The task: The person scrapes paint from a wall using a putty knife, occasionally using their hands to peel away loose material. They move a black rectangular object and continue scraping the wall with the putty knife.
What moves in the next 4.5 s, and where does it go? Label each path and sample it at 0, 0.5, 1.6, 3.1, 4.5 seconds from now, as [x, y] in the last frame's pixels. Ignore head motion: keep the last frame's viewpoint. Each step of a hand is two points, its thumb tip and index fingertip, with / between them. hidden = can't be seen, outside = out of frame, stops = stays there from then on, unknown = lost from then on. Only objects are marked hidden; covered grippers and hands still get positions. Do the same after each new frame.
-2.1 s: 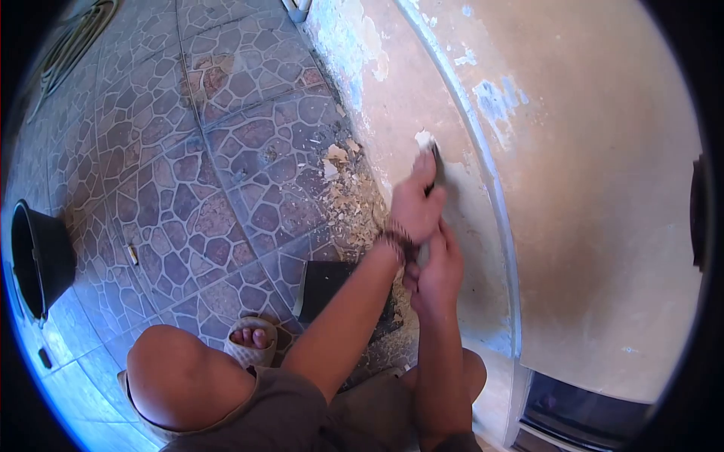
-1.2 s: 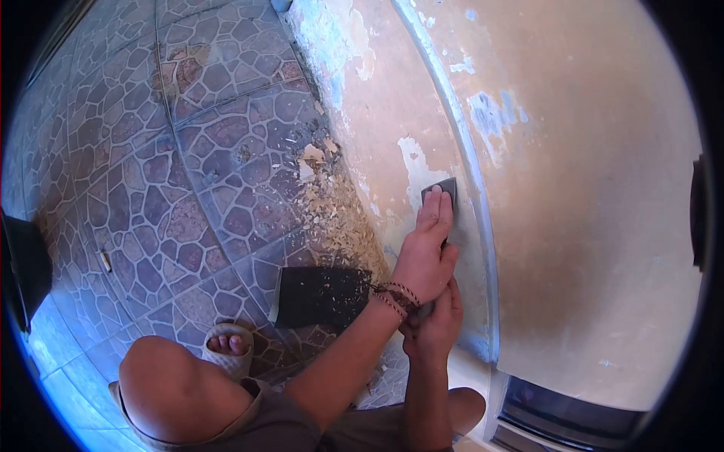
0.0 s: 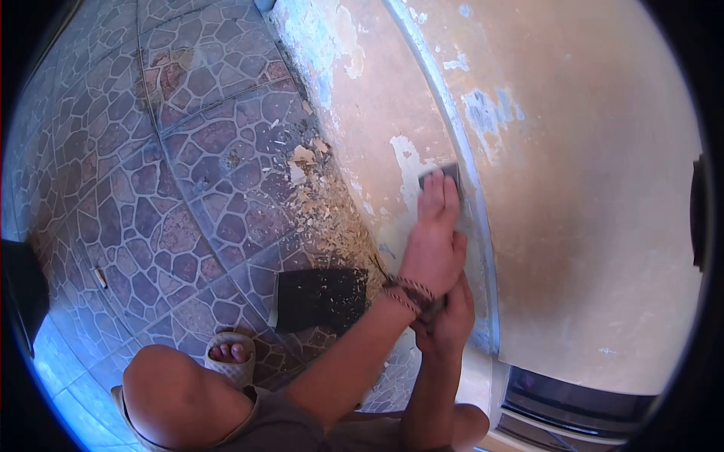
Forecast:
putty knife with pale handle: [438, 229] [433, 193] [423, 287] [412, 242] [391, 219]
left hand: [452, 230]/[447, 176] [441, 192]/[429, 143] [430, 285]/[412, 253] [420, 241]/[401, 211] [400, 220]/[389, 198]
right hand: [454, 270]/[438, 253] [445, 234]/[428, 220] [439, 311]/[429, 299] [415, 277]/[414, 261] [406, 260]/[403, 248]

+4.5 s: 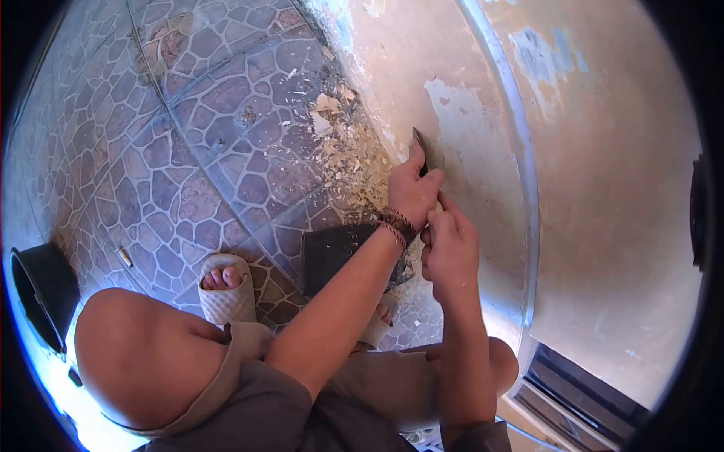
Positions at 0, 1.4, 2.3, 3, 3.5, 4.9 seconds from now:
putty knife with pale handle: [427, 175] [423, 197] [438, 217] [433, 210] [411, 200] [407, 196]
left hand: [437, 176]/[424, 149] [430, 198]/[427, 178] [448, 217]/[433, 187] [438, 209]/[432, 190] [419, 209]/[415, 189] [415, 199]/[418, 186]
right hand: [442, 225]/[440, 209] [429, 227]/[434, 209] [451, 255]/[449, 237] [443, 242]/[443, 223] [416, 233]/[421, 219] [414, 223]/[414, 210]

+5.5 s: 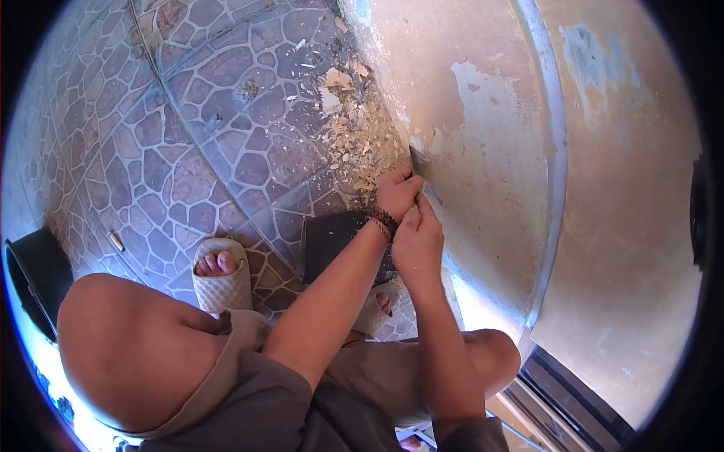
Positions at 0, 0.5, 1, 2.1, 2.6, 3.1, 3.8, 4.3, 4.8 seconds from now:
putty knife with pale handle: [414, 181] [413, 166] [427, 166] [482, 201] [482, 206] [491, 212] [479, 221] [494, 240] [505, 250]
left hand: [421, 182]/[425, 168] [419, 167]/[427, 153] [428, 161]/[427, 143] [488, 202]/[475, 160] [499, 210]/[486, 173] [494, 204]/[486, 167] [485, 216]/[470, 178] [504, 235]/[492, 195] [515, 247]/[500, 201]
right hand: [419, 207]/[420, 193] [408, 194]/[417, 177] [427, 190]/[426, 179] [496, 260]/[489, 235] [500, 262]/[485, 239] [510, 273]/[491, 246] [487, 273]/[475, 248] [505, 297]/[494, 270] [521, 309]/[507, 281]

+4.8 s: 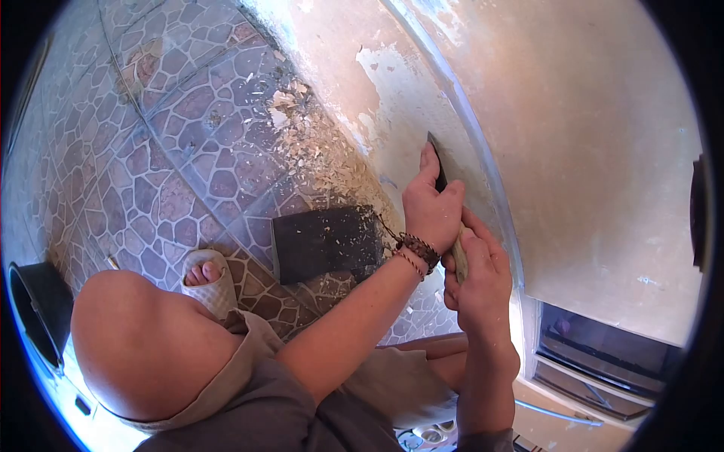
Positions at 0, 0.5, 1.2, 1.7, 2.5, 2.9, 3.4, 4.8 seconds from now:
putty knife with pale handle: [442, 189] [441, 198] [456, 211] [447, 204] [536, 283] [466, 194] [453, 179] [430, 182]
left hand: [455, 187]/[431, 154] [451, 198]/[427, 161] [461, 207]/[439, 167] [451, 198]/[430, 160] [459, 169]/[430, 133] [441, 169]/[416, 134] [458, 170]/[436, 115] [435, 178]/[422, 130]
right hand: [471, 232]/[452, 215] [474, 242]/[455, 228] [483, 255]/[464, 240] [473, 245]/[457, 232] [539, 316]/[542, 276] [478, 229]/[469, 207] [464, 218]/[449, 194] [441, 220]/[425, 202]

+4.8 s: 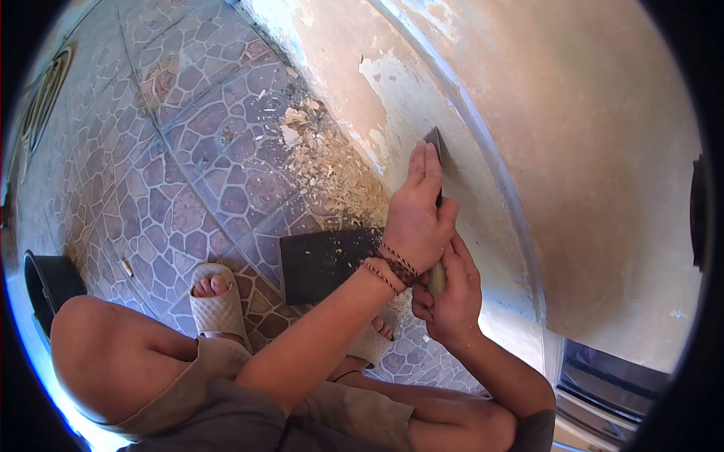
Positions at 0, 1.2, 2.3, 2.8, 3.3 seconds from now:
putty knife with pale handle: [438, 203] [422, 176] [418, 147] [403, 143] [391, 133]
left hand: [444, 199]/[429, 145] [426, 165]/[404, 119] [422, 139]/[397, 96] [412, 133]/[390, 94] [401, 124]/[385, 100]
right hand: [449, 247]/[434, 226] [437, 215]/[421, 195] [437, 190]/[418, 169] [420, 187]/[404, 170] [408, 164]/[392, 152]

